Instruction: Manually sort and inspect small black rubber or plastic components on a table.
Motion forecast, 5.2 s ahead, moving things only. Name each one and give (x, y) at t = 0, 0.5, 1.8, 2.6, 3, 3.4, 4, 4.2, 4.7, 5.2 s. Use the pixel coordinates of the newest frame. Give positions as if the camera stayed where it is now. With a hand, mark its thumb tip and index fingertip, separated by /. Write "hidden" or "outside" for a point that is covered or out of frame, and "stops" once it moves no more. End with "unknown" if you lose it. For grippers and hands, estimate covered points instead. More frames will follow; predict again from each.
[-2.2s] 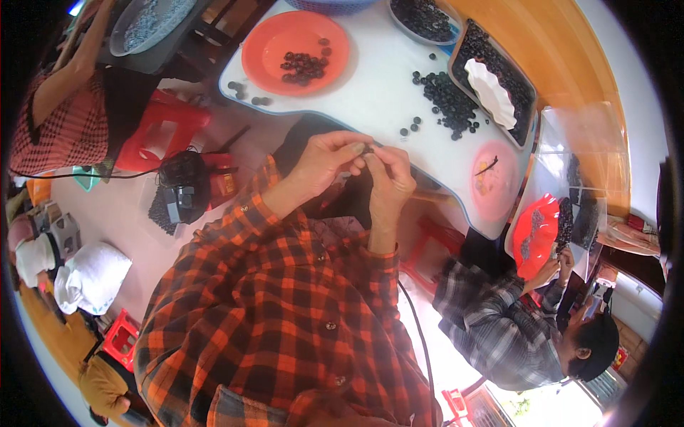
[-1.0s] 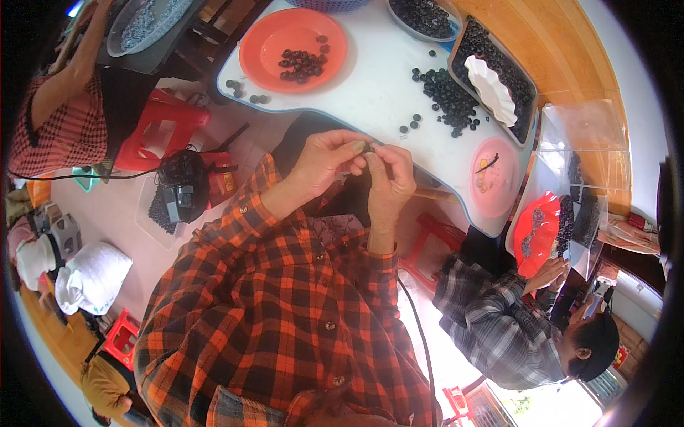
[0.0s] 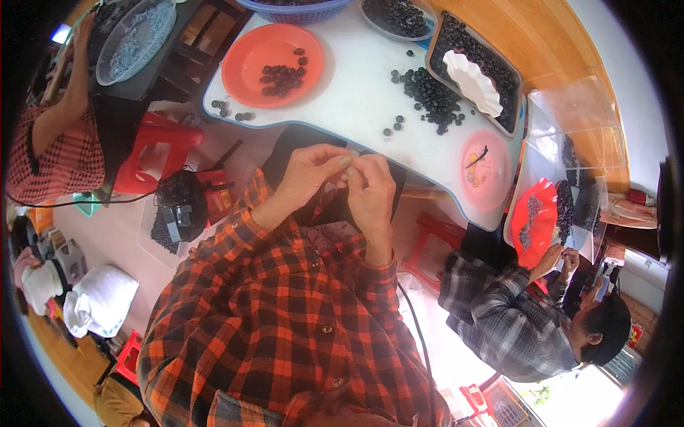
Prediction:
small black round component: (387, 132) (387, 132) (387, 132) (386, 132) (378, 131) (370, 131) (364, 144) (368, 147) (368, 153) (369, 155)
left hand: (343, 158)/(350, 155) (338, 154)/(348, 152) (289, 86)/(282, 78) (374, 133)/(385, 123) (375, 134)/(385, 123) (362, 128)/(374, 122) (355, 141)/(368, 137) (358, 144)/(370, 140) (360, 148)/(371, 144) (358, 151)/(369, 149)
right hand: (353, 166)/(352, 162) (350, 165)/(349, 158) (390, 153)/(393, 147) (389, 144)/(392, 140) (392, 146)/(395, 143) (392, 145)/(395, 143) (381, 154)/(382, 152) (376, 155)/(378, 152) (375, 158)/(377, 156) (372, 160)/(376, 158)

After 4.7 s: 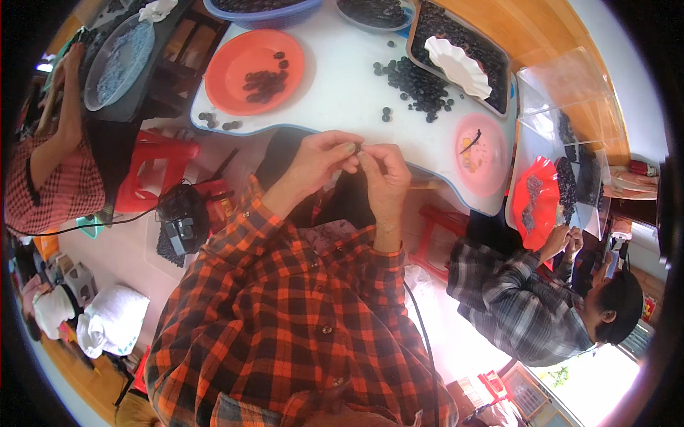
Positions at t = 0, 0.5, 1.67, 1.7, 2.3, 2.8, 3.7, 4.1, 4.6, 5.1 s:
small black round component: (357, 148) (358, 150) (354, 152) (354, 153) (359, 147) (361, 152) (342, 164) stops
left hand: (349, 144)/(360, 139) (348, 148)/(359, 144) (345, 145)/(356, 143) (345, 145)/(356, 143) (347, 142)/(360, 139) (350, 147)/(363, 143) (329, 157)/(344, 153) stops
right hand: (365, 153)/(367, 150) (362, 155)/(366, 153) (407, 113)/(411, 107) (407, 114)/(410, 107) (369, 149)/(371, 141) (367, 152)/(371, 143) (348, 169)/(350, 160) stops

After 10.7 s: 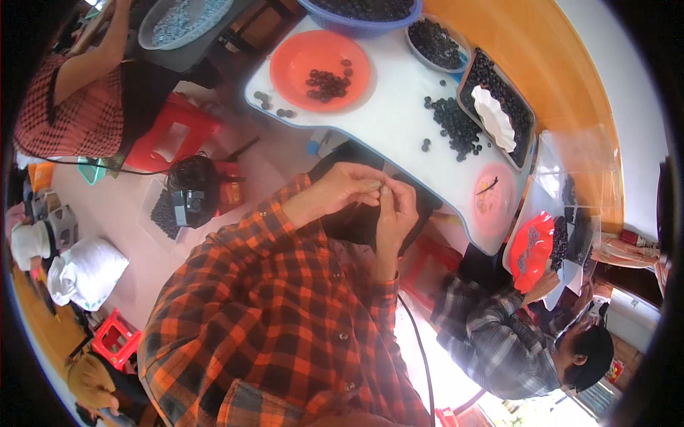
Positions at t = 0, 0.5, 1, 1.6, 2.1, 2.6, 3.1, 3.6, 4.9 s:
small black round component: (382, 185) (378, 179) (381, 177) (385, 178) (389, 178) (385, 151) (389, 158) (393, 165) (383, 173)
left hand: (375, 181)/(385, 177) (374, 178)/(379, 173) (374, 178)/(383, 170) (377, 179)/(385, 174) (382, 181)/(393, 171) (382, 152)/(388, 145) (379, 152)/(389, 144) (387, 161)/(393, 160) (377, 171)/(381, 174)
right hand: (388, 188)/(388, 181) (383, 180)/(383, 174) (385, 181)/(389, 176) (387, 182)/(392, 179) (394, 184)/(394, 179) (388, 182)/(389, 178) (389, 182)/(390, 178) (396, 178)/(401, 170) (380, 178)/(389, 178)

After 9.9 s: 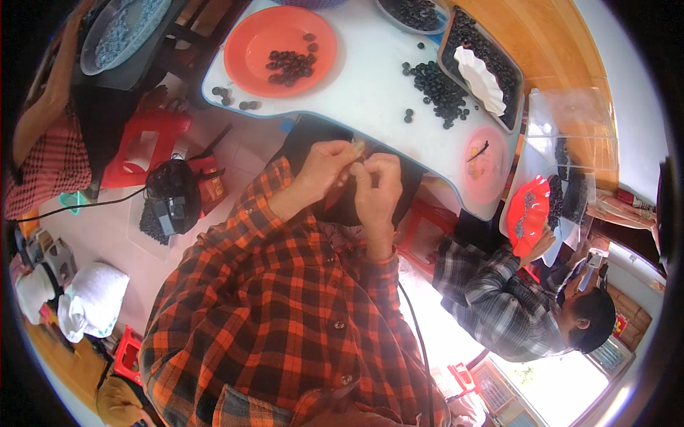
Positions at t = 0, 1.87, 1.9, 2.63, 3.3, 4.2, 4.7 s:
small black round component: (359, 149) (368, 164) (368, 163) (372, 159) (382, 156) (395, 167) (395, 174)
left hand: (358, 145)/(359, 162) (362, 156)/(371, 162) (362, 155)/(370, 162) (368, 152)/(368, 161) (380, 141)/(385, 152) (388, 172)/(397, 161) (387, 179)/(401, 163)
right hand: (358, 164)/(370, 165) (364, 170)/(378, 176) (364, 170)/(378, 176) (368, 169)/(379, 176) (382, 168)/(393, 172) (407, 166)/(393, 173) (413, 169)/(394, 174)

